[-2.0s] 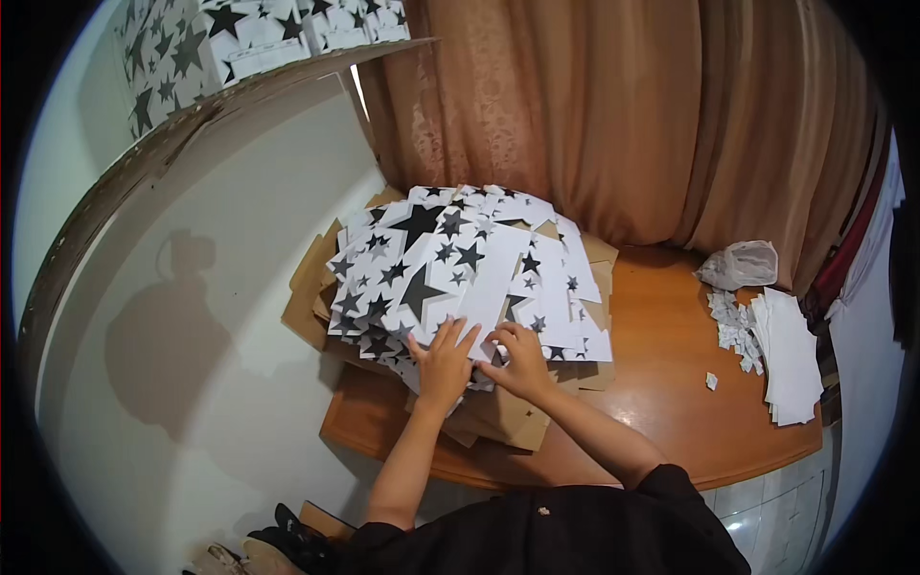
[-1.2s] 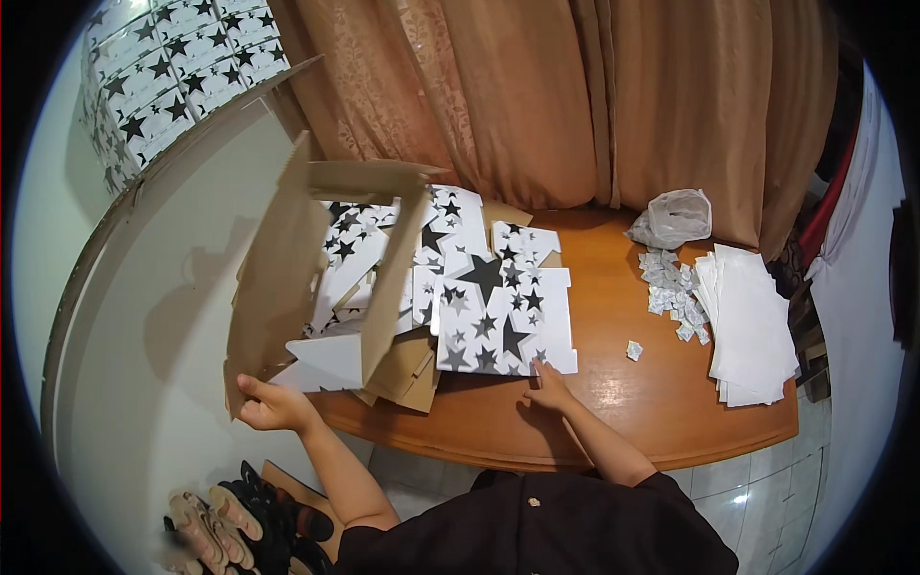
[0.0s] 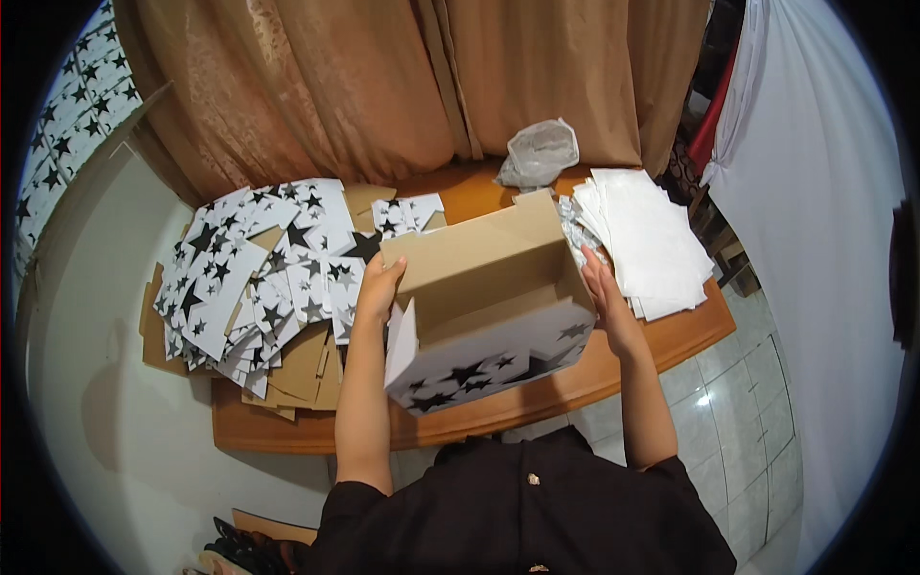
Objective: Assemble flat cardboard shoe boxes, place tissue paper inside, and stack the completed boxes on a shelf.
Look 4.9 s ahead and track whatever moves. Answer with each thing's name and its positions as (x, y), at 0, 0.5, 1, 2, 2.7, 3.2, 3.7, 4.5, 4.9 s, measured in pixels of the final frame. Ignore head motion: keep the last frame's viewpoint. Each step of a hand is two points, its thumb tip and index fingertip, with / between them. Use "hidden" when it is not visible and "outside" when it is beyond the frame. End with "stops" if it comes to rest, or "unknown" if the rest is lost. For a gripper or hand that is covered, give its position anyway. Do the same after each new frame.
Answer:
star-patterned cardboard shoe box: (486, 309) (470, 346) (483, 359) (486, 349) (491, 349) (497, 347) (498, 345) (482, 365) (482, 361)
left hand: (403, 258)/(404, 249) (381, 317)/(393, 312) (400, 370)/(414, 358) (397, 367)/(405, 372) (479, 369)/(462, 341) (414, 371)/(397, 349) (471, 377)/(470, 337) (427, 414)/(407, 380) (434, 344)/(398, 302)
right hand: (598, 271)/(585, 249) (555, 326)/(552, 314) (555, 317)/(539, 333) (576, 330)/(580, 312) (570, 345)/(565, 339) (584, 345)/(577, 342) (588, 338)/(599, 328) (555, 378)/(581, 325) (540, 389)/(578, 335)

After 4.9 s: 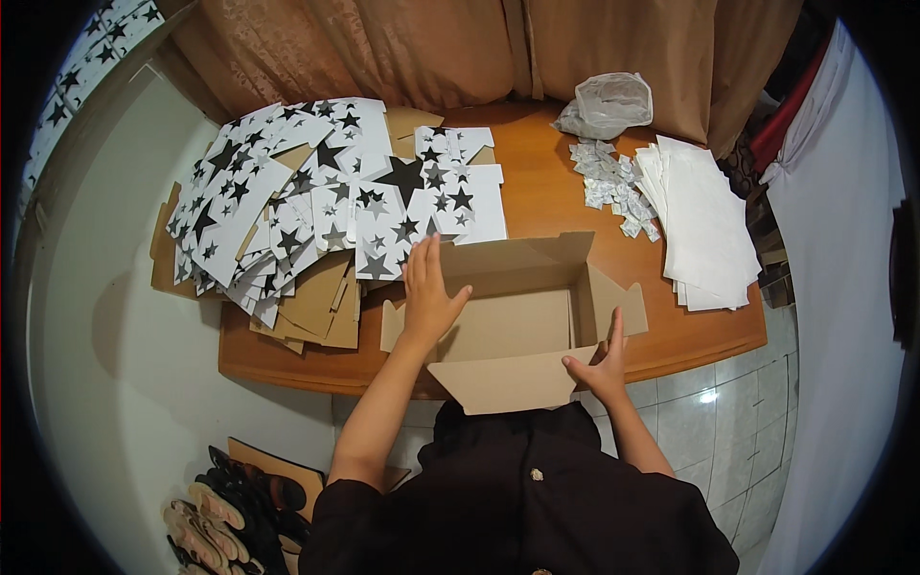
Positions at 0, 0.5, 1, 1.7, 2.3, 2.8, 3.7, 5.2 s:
left hand: (466, 291)/(433, 239) (462, 342)/(469, 322) (471, 315)/(476, 291) (448, 328)/(406, 312) (423, 333)/(410, 300) (448, 333)/(423, 307) (455, 351)/(440, 313) (427, 316)/(424, 289)
right hand: (568, 360)/(619, 310) (579, 358)/(630, 305) (563, 358)/(564, 328) (579, 344)/(577, 325) (601, 361)/(589, 335) (563, 337)/(572, 321) (532, 328)/(539, 297) (571, 318)/(580, 284)

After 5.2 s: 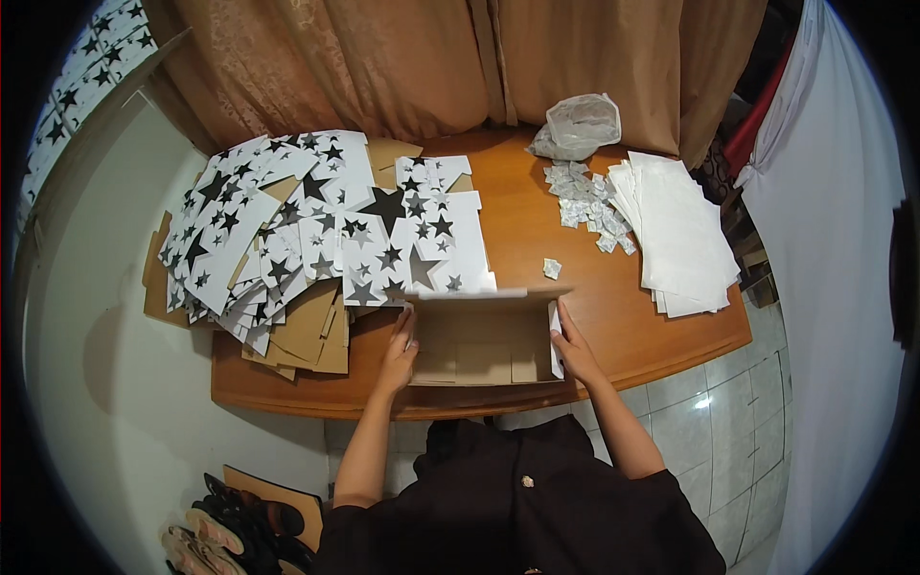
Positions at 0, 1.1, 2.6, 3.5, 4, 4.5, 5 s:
star-patterned cardboard shoe box: (482, 339) (460, 309) (507, 319) (507, 319) (507, 319) (484, 290) (484, 301)
white tissue paper sheet: (683, 230) (683, 230) (689, 225) (529, 211) (480, 303) (496, 323) (496, 340)
left hand: (414, 339)/(409, 313) (455, 384)/(454, 365) (623, 314)/(626, 289) (428, 239)/(415, 237) (417, 261)/(407, 261) (502, 350)/(518, 330) (495, 357)/(500, 347)
right hand: (553, 333)/(559, 300) (524, 374)/(524, 359) (664, 268)/(667, 264) (649, 283)/(646, 217) (551, 304)/(554, 296) (559, 334)/(565, 323) (586, 292)/(586, 288)

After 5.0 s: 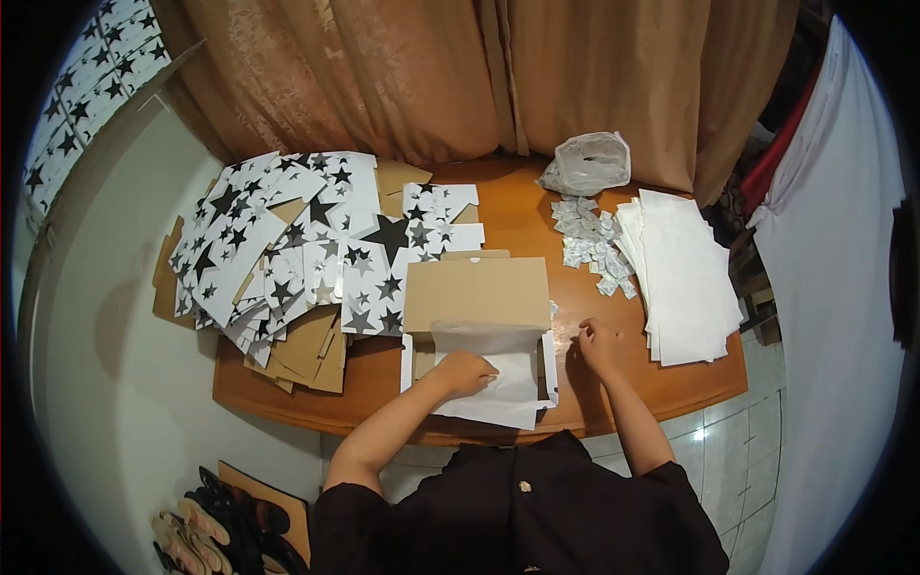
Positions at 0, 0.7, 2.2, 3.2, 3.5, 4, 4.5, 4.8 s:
white tissue paper sheet: (489, 374) (488, 365) (470, 364) (480, 365) (488, 363) (475, 374) (484, 374) (488, 372)
small silica gel packet: hidden hidden (499, 376) (466, 368) stops
small silica gel packet: (553, 308) (582, 289) (570, 293) stops
left hand: (486, 390)/(492, 380) (474, 403)/(482, 393) (459, 406)/(460, 400) (438, 366)/(440, 353) (476, 390)/(487, 374) (460, 375)/(461, 352) (466, 392)/(464, 372) (471, 402)/(461, 383)
right hand: (582, 334)/(583, 330) (597, 291)/(597, 290) (523, 387)/(516, 387) (535, 372)/(539, 373) (529, 368)/(531, 368) (507, 365)/(508, 366) (511, 383)/(511, 381) (517, 383)/(517, 382)

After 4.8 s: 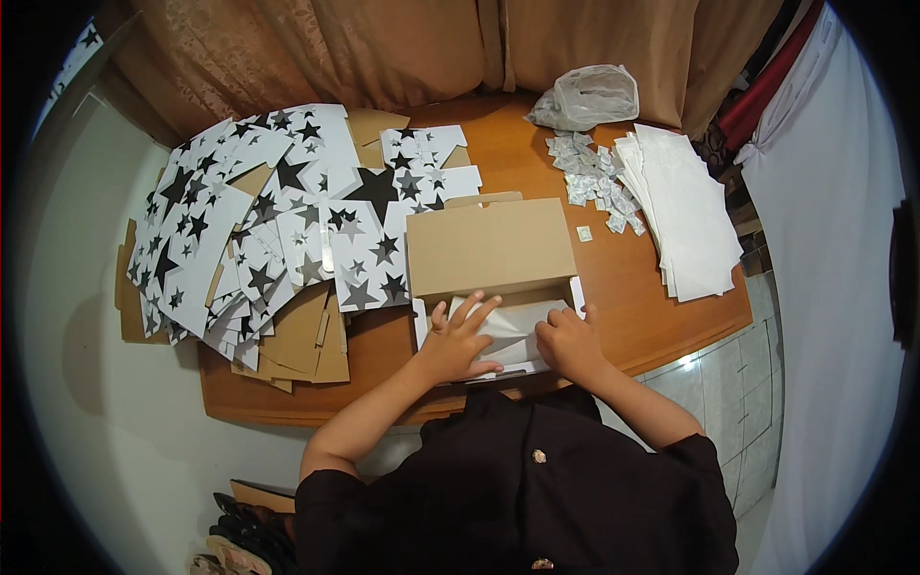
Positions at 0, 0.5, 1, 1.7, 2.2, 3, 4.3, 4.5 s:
star-patterned cardboard shoe box: (494, 298) (492, 298) (496, 300) (501, 296) (505, 329) (502, 316) (512, 316) (511, 316)
white tissue paper sheet: (510, 331) (503, 335) (490, 329) (506, 327) hidden hidden hidden hidden
left hand: (499, 367)/(483, 348) (479, 317)/(471, 321) (458, 356)/(460, 345) (425, 286)/(421, 276) (388, 361)/(394, 317) (493, 379)/(497, 374) (498, 375)/(487, 363) (506, 371)/(485, 365)
right hand: (546, 338)/(546, 338) (540, 340)/(537, 342) (519, 342)/(513, 326) (588, 250)/(591, 243) (633, 336)/(605, 301) (550, 358)/(556, 338) (523, 377)/(524, 370) (522, 379)/(523, 372)

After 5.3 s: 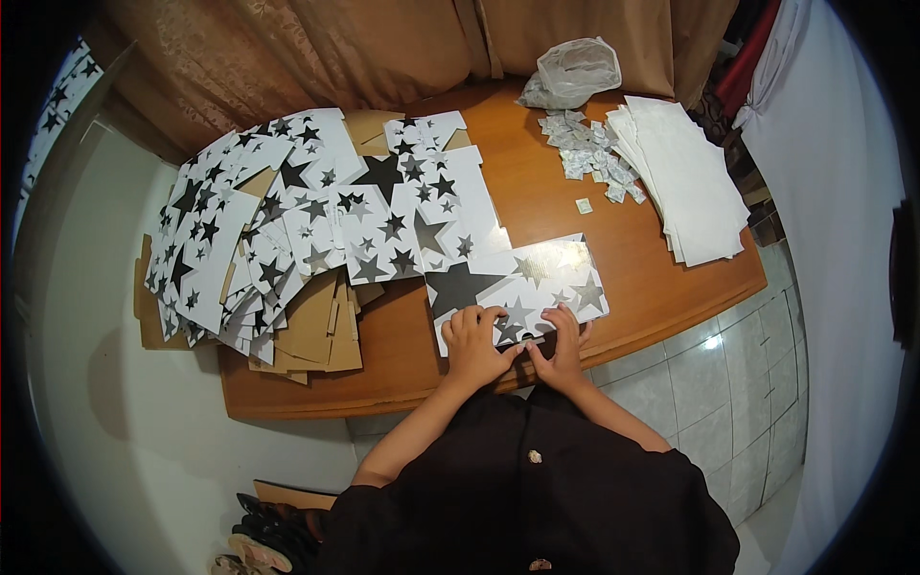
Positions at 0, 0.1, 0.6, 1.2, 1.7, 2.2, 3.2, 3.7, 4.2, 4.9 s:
right hand: (531, 346)/(543, 317) (530, 345)/(543, 315) (537, 341)/(538, 330) (546, 337)/(544, 326) (555, 330)/(557, 315) (587, 316)/(599, 274) unknown

